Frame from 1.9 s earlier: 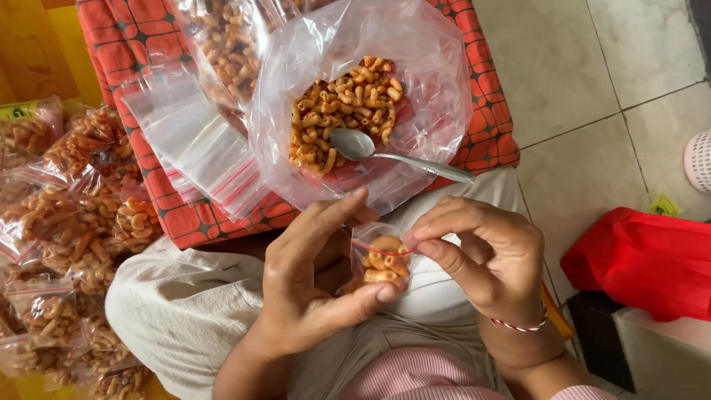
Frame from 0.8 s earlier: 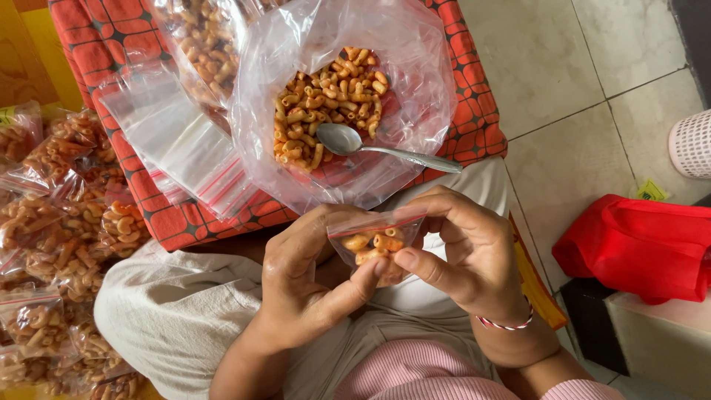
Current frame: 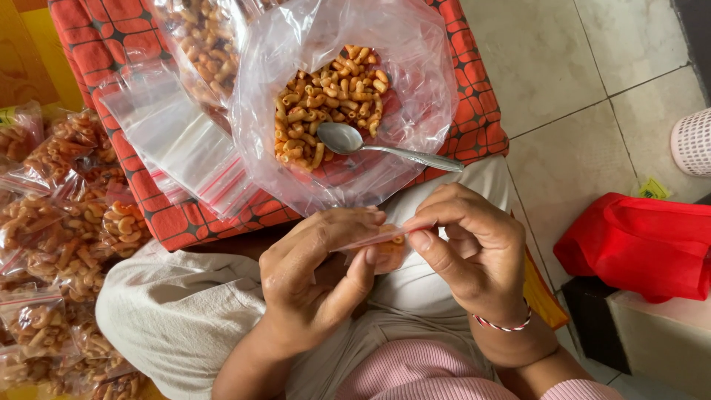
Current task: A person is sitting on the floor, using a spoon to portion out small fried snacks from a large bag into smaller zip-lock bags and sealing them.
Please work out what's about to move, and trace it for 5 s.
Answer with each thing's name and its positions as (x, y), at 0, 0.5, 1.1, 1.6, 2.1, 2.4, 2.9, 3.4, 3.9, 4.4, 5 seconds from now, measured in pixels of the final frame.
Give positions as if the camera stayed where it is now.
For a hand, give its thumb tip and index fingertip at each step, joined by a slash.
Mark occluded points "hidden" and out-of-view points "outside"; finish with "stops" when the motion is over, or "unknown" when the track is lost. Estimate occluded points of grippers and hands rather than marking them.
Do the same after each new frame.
small zip-lock bag of fried snacks: (378, 248) (384, 248) (386, 261) (389, 262) (391, 258) (385, 255) (414, 259) (401, 264) (398, 270) (380, 269) outside
left hand: (378, 254)/(373, 235) (384, 260)/(384, 237) (389, 268)/(382, 244) (392, 264)/(385, 243) (393, 261)/(387, 247) (394, 261)/(387, 253) (361, 305)/(321, 250) (383, 282)/(382, 271) (399, 282)/(393, 268) (378, 286)/(370, 273) outside
right hand: (415, 239)/(411, 231) (411, 252)/(409, 241) (408, 264)/(406, 249) (411, 254)/(408, 248) (404, 259)/(402, 252) (396, 261)/(400, 252) (451, 262)/(444, 252) (425, 279)/(423, 269) (408, 280)/(408, 272) (425, 278)/(425, 272) (446, 223)/(443, 201)

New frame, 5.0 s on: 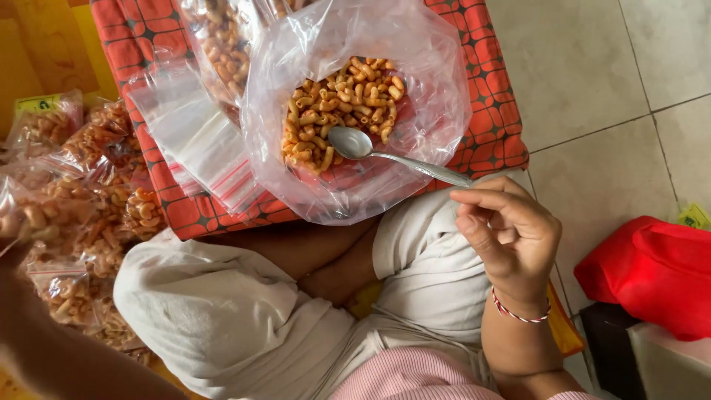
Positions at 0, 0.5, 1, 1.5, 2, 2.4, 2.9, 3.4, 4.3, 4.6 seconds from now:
small clear zip-lock bag with red strip: hidden (187, 127) (195, 129) (362, 285) (388, 216) (352, 188) (355, 189) (346, 185) (369, 229) (365, 232)
left hand: (2, 235)/(7, 227) (211, 193)/(199, 188) (231, 191)/(234, 199) (376, 238)/(372, 258) (313, 193)/(362, 162) (369, 176)/(359, 158) (371, 202)/(365, 188) (366, 219)/(354, 210) (389, 293)/(398, 190) (377, 275)/(377, 215)
right hand: (458, 221)/(457, 198) (467, 223)/(460, 213) (458, 248)/(450, 238) (404, 268)/(406, 263) (389, 163)/(396, 175) (367, 160)/(372, 160) (379, 161)/(381, 174) (389, 148)/(403, 188) (400, 264)/(396, 259) (437, 230)/(434, 194)

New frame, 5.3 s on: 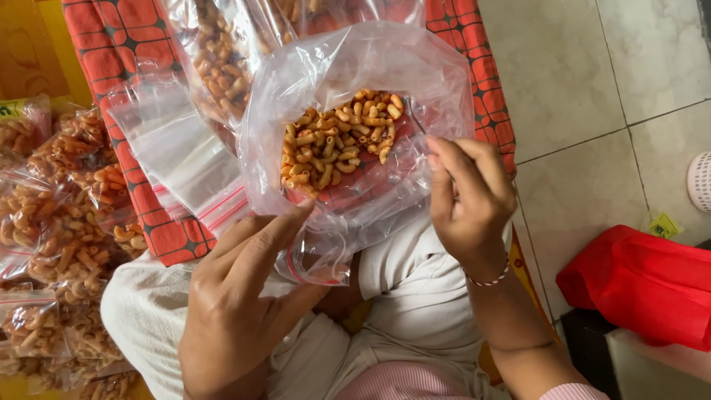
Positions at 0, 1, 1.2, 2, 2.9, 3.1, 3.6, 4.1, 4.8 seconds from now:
small clear zip-lock bag with red strip: (319, 258) (346, 239) (353, 250) (334, 265) (334, 256) (348, 249) (359, 265) (328, 264) (307, 264)
metal spoon: (420, 127) (481, 213) (470, 238) (465, 174) (471, 195) (489, 238) (396, 311) (489, 257) (414, 177)
left hand: (335, 278)/(303, 206) (353, 258)/(327, 201) (374, 264)/(351, 204) (344, 291)/(321, 215) (341, 279)/(328, 217) (357, 271)/(346, 209) (383, 264)/(352, 208) (377, 273)/(331, 221) (358, 269)/(320, 220)
right hand: (437, 158)/(432, 141) (579, 207)/(560, 198) (556, 238)/(536, 228) (512, 198)/(509, 186) (564, 200)/(549, 194) (592, 240)/(570, 229) (451, 361)/(440, 355) (608, 336)/(597, 317) (469, 188)/(458, 182)

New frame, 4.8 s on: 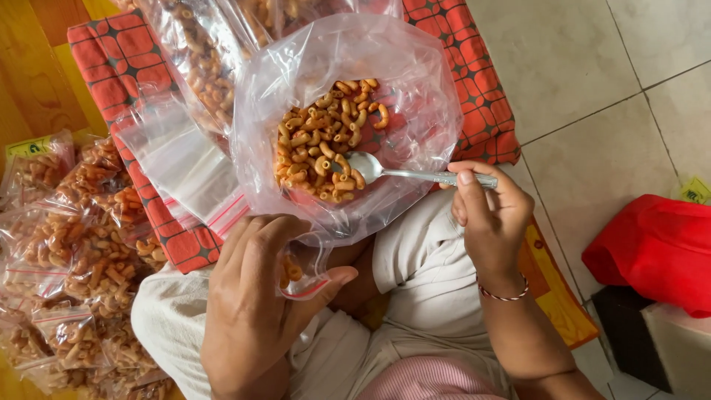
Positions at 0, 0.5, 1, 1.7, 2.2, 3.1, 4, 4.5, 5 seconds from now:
small clear zip-lock bag with red strip: (301, 270) (336, 255) (369, 262) (290, 269) (288, 264) (354, 254) (292, 259) (300, 262) (326, 242)
metal spoon: (409, 173) (463, 204) (446, 272) (415, 166) (409, 171) (406, 275) (401, 174) (409, 171) (469, 183)
left hand: (354, 271)/(309, 226) (375, 263)/(324, 217) (396, 270)/(359, 220) (337, 280)/(286, 230) (334, 268)/(289, 225) (369, 272)/(350, 211) (333, 273)/(291, 226) (336, 273)/(298, 222) (344, 260)/(308, 203)
right hand: (463, 178)/(452, 172) (556, 212)/(544, 204) (509, 274)/(494, 265) (453, 184)/(447, 172) (464, 172)/(451, 168) (483, 308)/(471, 298) (445, 181)/(439, 173) (465, 169)/(455, 165) (564, 162)/(544, 165)

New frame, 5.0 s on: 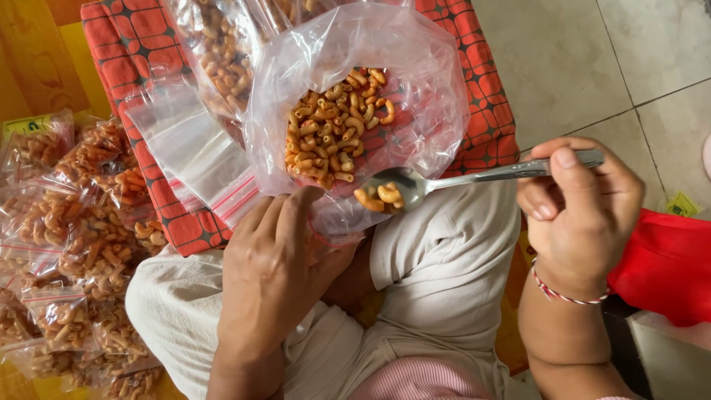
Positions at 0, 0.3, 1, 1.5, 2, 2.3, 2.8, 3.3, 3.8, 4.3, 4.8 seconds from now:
small clear zip-lock bag with red strip: (334, 228) (359, 245) (275, 239) (294, 236) (347, 233) (355, 246) (309, 233) stops
metal spoon: (472, 178) (438, 251) (403, 173) (411, 174) (488, 202) (443, 257) (430, 154) (412, 161) (421, 158) (417, 154) (413, 158)
left hand: (350, 246)/(319, 189) (378, 257)/(354, 195) (318, 246)/(270, 195) (337, 246)/(291, 195) (367, 255)/(339, 198) (379, 253)/(349, 199) (340, 248)/(304, 194) (337, 242)/(297, 189) stops
right hand: (561, 160)/(543, 162) (509, 254)/(495, 241) (444, 181)/(438, 173) (467, 168)/(456, 167) (589, 190)/(573, 190) (517, 274)/(506, 260) (470, 170)/(466, 161) (450, 166)/(445, 158) (480, 154)/(469, 152) (459, 159)/(453, 152) (468, 153)/(457, 148)

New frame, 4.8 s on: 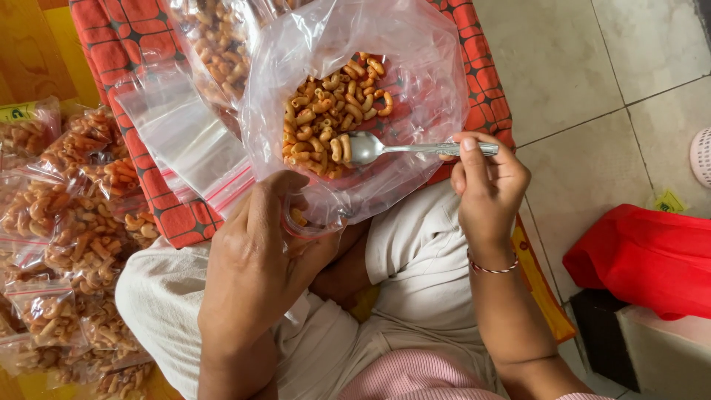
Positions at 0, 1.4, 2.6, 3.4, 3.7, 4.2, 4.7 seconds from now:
small clear zip-lock bag with red strip: (309, 217) (296, 220) (344, 216) (305, 221) (310, 227) (350, 216) (369, 221)
metal spoon: (412, 148) (400, 158) (448, 213) (400, 158) (410, 165) (485, 162) (463, 248)
left hand: (335, 231)/(300, 177) (319, 233)/(287, 188) (365, 237)/(337, 174) (321, 242)/(296, 197) (332, 245)/(306, 193) (370, 225)/(339, 175) (394, 234)/(355, 184)
right hand: (468, 143)/(457, 138) (438, 163)/(433, 155) (535, 212)/(522, 204) (442, 160)/(435, 153) (457, 160)/(446, 157) (581, 141)/(562, 144) (557, 314)/(586, 305)

